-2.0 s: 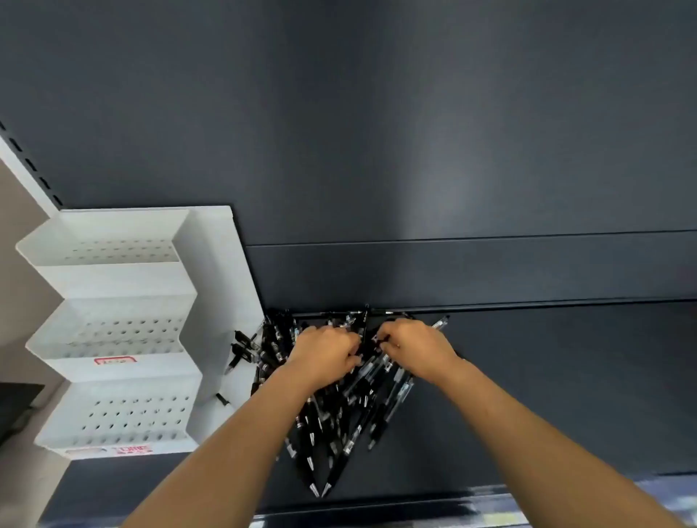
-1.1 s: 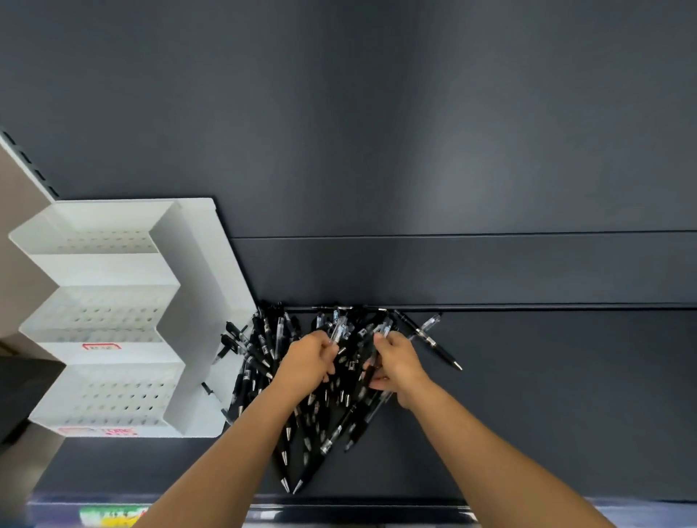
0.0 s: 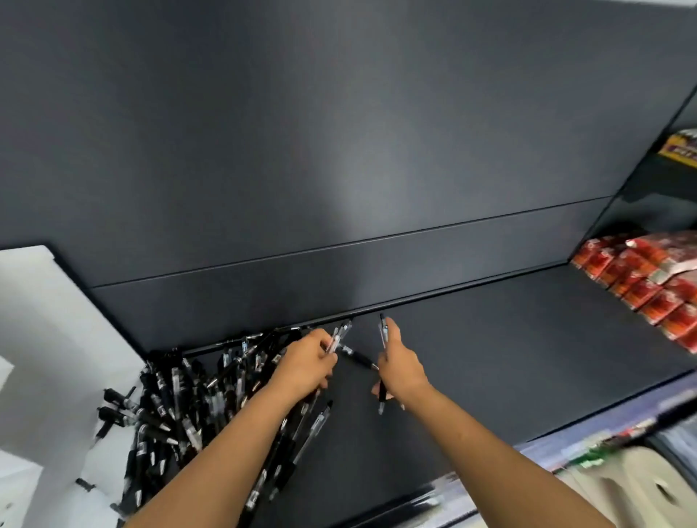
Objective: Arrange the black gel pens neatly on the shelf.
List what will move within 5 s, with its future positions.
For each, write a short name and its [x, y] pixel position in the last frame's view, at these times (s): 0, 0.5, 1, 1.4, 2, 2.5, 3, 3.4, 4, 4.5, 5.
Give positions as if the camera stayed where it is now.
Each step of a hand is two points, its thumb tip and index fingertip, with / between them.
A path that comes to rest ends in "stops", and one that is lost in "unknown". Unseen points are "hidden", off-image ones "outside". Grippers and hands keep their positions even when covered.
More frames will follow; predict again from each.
pair of clear-barrel black gel pens: [383, 365] [502, 313] [530, 298] [541, 295] [544, 289] [549, 297] stops
clear-barrel black gel pen: [331, 351] [455, 330] [504, 313] [540, 303] [539, 291] [539, 300] stops
solid black gel pen: [357, 356] [357, 356] [357, 356] [357, 356] [357, 356] [357, 356] [357, 356] [358, 340] [311, 340] [405, 334] [465, 320]
clear-barrel black gel pen: [341, 336] [341, 336] [341, 336] [341, 336] [341, 336] [343, 335] [344, 333] [356, 326] [340, 336] [441, 311] [520, 296]
left hand: [331, 356]/[332, 352] [459, 312]/[465, 314] [508, 317]/[496, 300] [539, 306]/[537, 297] [493, 308]/[490, 306] [401, 323]/[399, 320] [307, 352]/[310, 348] [343, 330]/[335, 336] [313, 338]/[311, 345] [400, 321]/[405, 319] [461, 316]/[459, 306]
right hand: [386, 354]/[387, 319] [515, 324]/[501, 302] [547, 317]/[530, 292] [558, 308]/[540, 284] [545, 308]/[533, 290] [427, 317]/[418, 301] [353, 356]/[351, 339] [357, 350]/[363, 347] [335, 354]/[335, 345] [450, 318]/[444, 309] [536, 315]/[524, 295]

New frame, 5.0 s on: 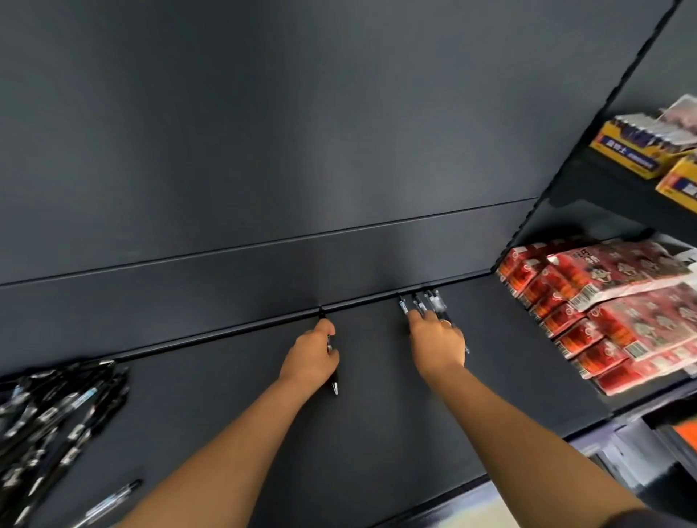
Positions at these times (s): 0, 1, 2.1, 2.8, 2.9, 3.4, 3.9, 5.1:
solid black gel pen: [330, 354] [264, 372] [233, 380] stops
clear-barrel black gel pen: hidden outside outside [148, 418] [157, 411] [284, 357] [302, 334] [424, 311]
solid black gel pen: hidden hidden [59, 449] [108, 422] [113, 408] [228, 353] [221, 352] [222, 383]
left hand: [328, 347]/[331, 333] [273, 373]/[266, 354] [44, 474]/[64, 448] [78, 461]/[110, 405] [98, 453]/[135, 402] [239, 386]/[246, 356] [250, 386]/[241, 364] [357, 358]/[359, 343]
right hand: [425, 344]/[416, 317] [321, 351]/[314, 333] [113, 491]/[96, 482] [151, 464]/[151, 425] [167, 450]/[159, 404] [298, 380]/[293, 321] [325, 359]/[302, 324] [400, 338]/[385, 313]

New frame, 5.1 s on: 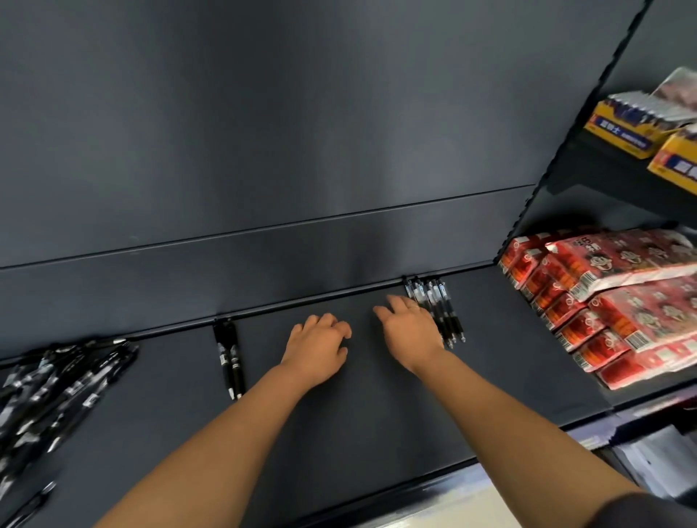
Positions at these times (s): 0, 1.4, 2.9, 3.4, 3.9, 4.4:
solid black gel pen: hidden [93, 380] [197, 360] stops
solid black gel pen: hidden [98, 385] [228, 363] stops
clear-barrel black gel pen: hidden hidden outside outside outside [8, 426]
left hand: [346, 343]/[350, 329] [56, 397]/[65, 381] [189, 382]/[188, 362] [148, 389]/[155, 371] [48, 403]/[57, 379] [67, 406]/[63, 397]
right hand: [391, 326]/[378, 301] [96, 415]/[85, 398] [233, 363]/[235, 359] [207, 349]/[216, 335] [73, 411]/[80, 402] [113, 401]/[123, 375]

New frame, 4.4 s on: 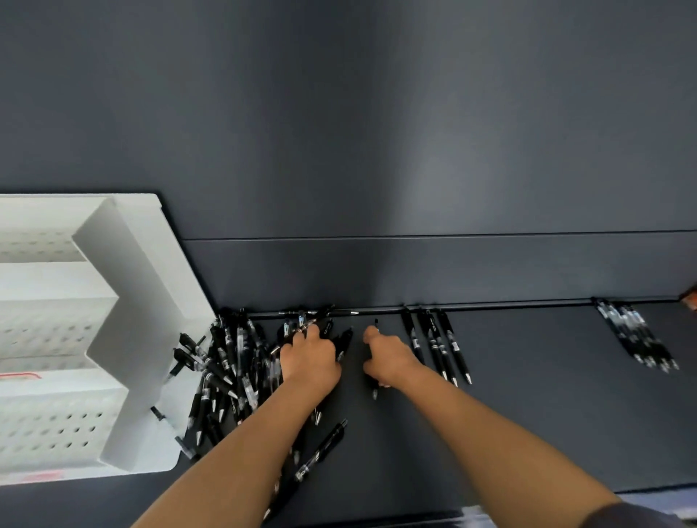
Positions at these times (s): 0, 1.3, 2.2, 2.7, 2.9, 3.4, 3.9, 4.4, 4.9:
clear-barrel black gel pen: [375, 361] [475, 332] [483, 342] [516, 324] [578, 321] [621, 322] [631, 335] hidden hidden
solid black gel pen: [325, 334] [401, 339] [433, 352] [431, 345] [430, 342] [430, 342] [430, 342] hidden hidden
left hand: [336, 359]/[322, 352] [399, 333]/[391, 325] [431, 354]/[425, 328] [464, 332]/[456, 316] [508, 331]/[504, 325] [535, 338]/[532, 336] [519, 329]/[515, 325] [392, 329]/[390, 326] [310, 338]/[311, 325]
right hand: [372, 363]/[369, 342] [465, 342]/[456, 321] [473, 348]/[457, 336] [510, 334]/[495, 318] [580, 337]/[564, 320] [624, 351]/[606, 330] [563, 325]/[554, 316] [411, 334]/[408, 321] [334, 362]/[329, 349]

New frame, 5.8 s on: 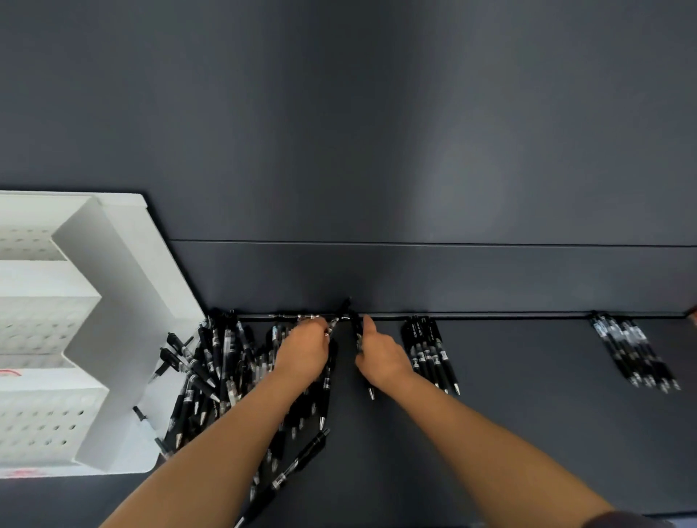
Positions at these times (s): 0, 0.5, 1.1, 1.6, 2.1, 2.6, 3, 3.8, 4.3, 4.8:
solid black gel pen: [332, 326] [399, 345] [405, 362] [400, 355] [403, 360] hidden hidden hidden hidden hidden
solid black gel pen: [363, 354] [440, 332] [466, 356] [462, 354] [453, 357] [456, 357] [456, 357] hidden hidden hidden
solid black gel pen: hidden [338, 377] [338, 377] [338, 377] [338, 377] [336, 385] [361, 374] [404, 338] [423, 355] hidden
clear-barrel black gel pen: hidden hidden hidden hidden hidden hidden [319, 354] [363, 328] [370, 343] [299, 341]
left hand: [322, 332]/[325, 327] [394, 354]/[392, 338] [407, 370]/[403, 357] [402, 365]/[397, 333] [390, 358]/[390, 342] [305, 349]/[310, 347] [315, 357]/[315, 349] [363, 332]/[354, 338] [372, 342]/[364, 348] [298, 346]/[291, 353]
right hand: [363, 353]/[368, 312] [444, 342]/[441, 325] [465, 356]/[463, 355] [460, 350]/[462, 350] [440, 339]/[437, 324] [336, 380]/[326, 373] [354, 385]/[355, 378] [403, 345]/[403, 322] [424, 351]/[425, 335] [317, 380]/[310, 374]

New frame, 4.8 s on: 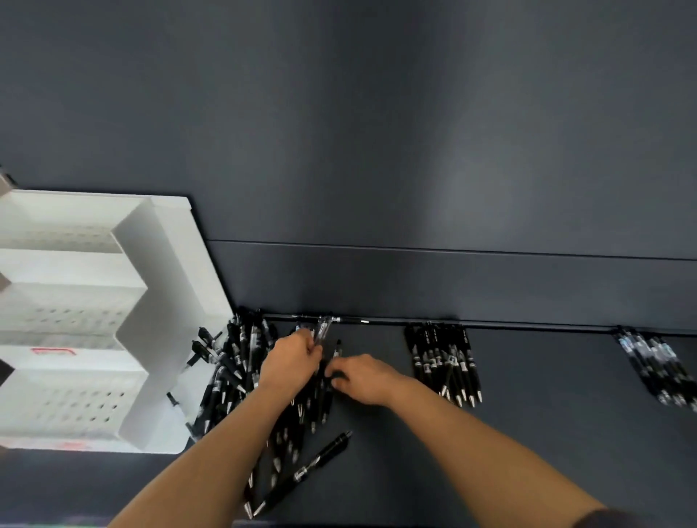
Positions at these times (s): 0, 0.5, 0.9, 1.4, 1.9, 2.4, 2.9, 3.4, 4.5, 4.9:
clear-barrel black gel pen: [318, 341] [351, 334] [496, 337] [611, 364] [629, 364] hidden hidden hidden hidden hidden
clear-barrel black gel pen: [331, 381] [376, 359] [538, 346] [674, 362] [676, 357] hidden hidden hidden hidden hidden
clear-barrel black gel pen: hidden hidden [333, 350] [333, 350] [333, 350] [333, 350] [333, 350] [332, 353] [328, 358] [347, 372]
left hand: [317, 345]/[310, 351] [352, 334]/[346, 340] [495, 342]/[488, 344] [606, 359]/[610, 363] [632, 366]/[615, 356] [576, 343]/[568, 342] [405, 340]/[400, 339] [298, 353]/[301, 352] [315, 364]/[302, 350] [326, 367]/[319, 352]
right hand: [334, 379]/[327, 373] [373, 356]/[370, 337] [546, 346]/[541, 332] [672, 364]/[662, 352] [661, 360]/[651, 345] [606, 342]/[598, 333] [438, 334]/[433, 325] [337, 366]/[328, 358] [334, 388]/[338, 338] [348, 383]/[354, 367]

